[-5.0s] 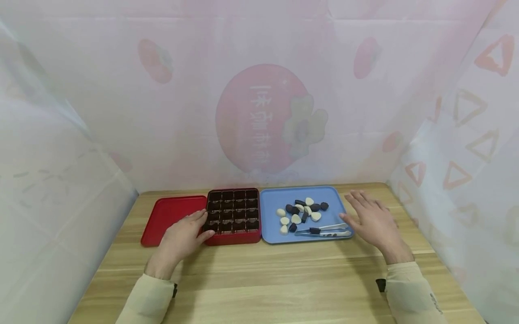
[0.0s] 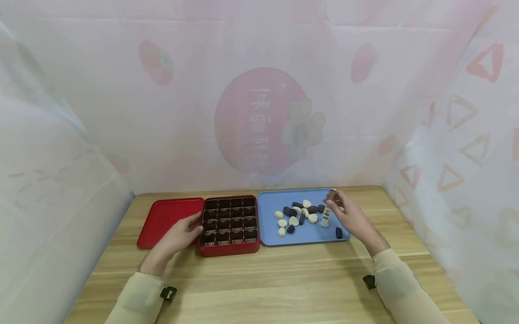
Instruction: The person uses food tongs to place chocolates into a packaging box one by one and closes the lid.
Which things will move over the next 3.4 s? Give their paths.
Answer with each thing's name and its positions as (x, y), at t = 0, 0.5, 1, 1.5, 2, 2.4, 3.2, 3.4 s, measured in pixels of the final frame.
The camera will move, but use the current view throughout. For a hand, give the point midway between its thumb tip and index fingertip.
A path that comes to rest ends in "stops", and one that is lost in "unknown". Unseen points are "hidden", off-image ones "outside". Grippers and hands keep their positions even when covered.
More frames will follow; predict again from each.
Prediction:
metal food tongs: (328, 208) (336, 207) (344, 214) (343, 215) (340, 211) (330, 207) (289, 209) (279, 211)
dark chocolate piece: (339, 233) (339, 233) (339, 233) (338, 230) (330, 225) (319, 220) (278, 221) (269, 224)
right hand: (320, 199) (329, 196) (337, 202) (335, 203) (334, 202) (325, 197) (282, 200) (274, 204)

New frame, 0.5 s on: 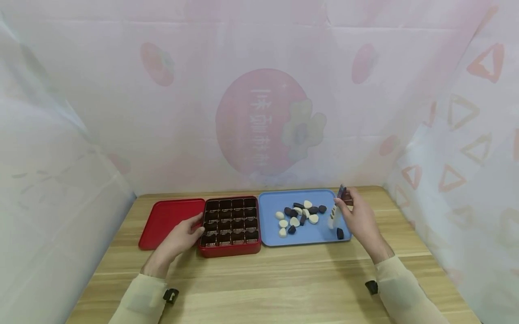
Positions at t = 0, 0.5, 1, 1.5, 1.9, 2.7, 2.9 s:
metal food tongs: (337, 208) (345, 215) (344, 216) (341, 212) (331, 208) (290, 210) (280, 212)
dark chocolate piece: (340, 234) (340, 234) (339, 231) (331, 226) (320, 221) (279, 221) (270, 225)
right hand: (330, 196) (337, 203) (336, 204) (335, 202) (326, 198) (283, 201) (274, 204)

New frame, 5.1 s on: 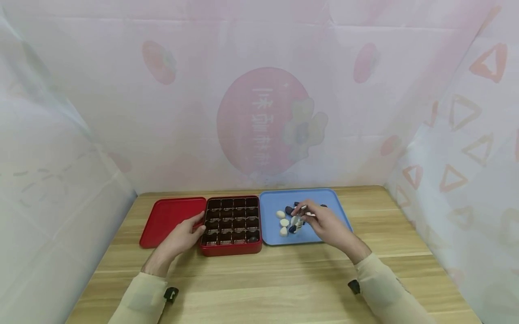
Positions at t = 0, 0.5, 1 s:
dark chocolate piece: (292, 229) (292, 228) (285, 218)

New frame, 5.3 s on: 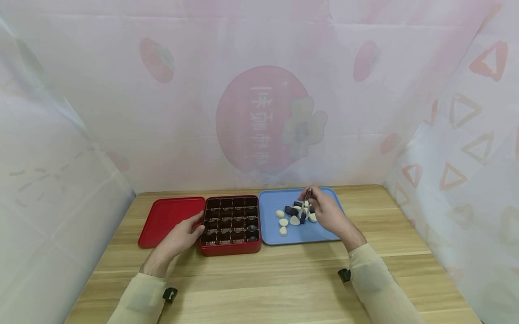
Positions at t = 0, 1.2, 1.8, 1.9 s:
metal food tongs: (307, 204) (303, 202) (281, 198) (277, 197)
dark chocolate piece: (302, 218) (298, 214) (273, 208) (269, 208)
right hand: (299, 197) (295, 195) (274, 190) (271, 190)

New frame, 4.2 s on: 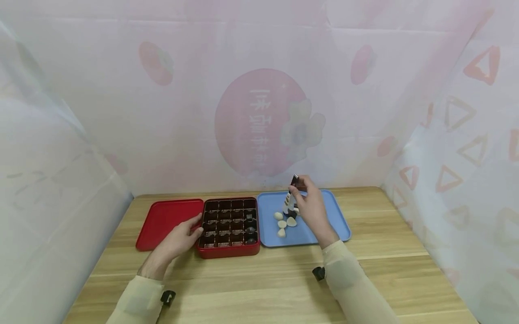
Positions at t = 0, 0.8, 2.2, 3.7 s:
metal food tongs: hidden (288, 198) (273, 191) (265, 197)
dark chocolate piece: (287, 212) (288, 211) (267, 199) (250, 209)

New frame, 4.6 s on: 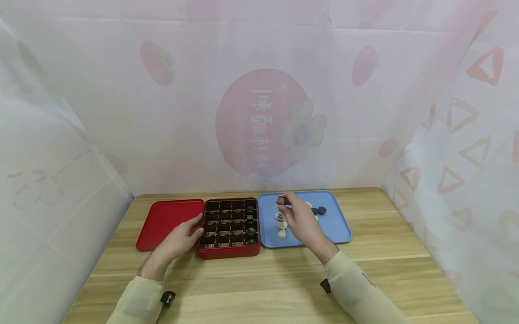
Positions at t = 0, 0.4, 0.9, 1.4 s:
white chocolate piece: (282, 225) (282, 225) (282, 224) (270, 219)

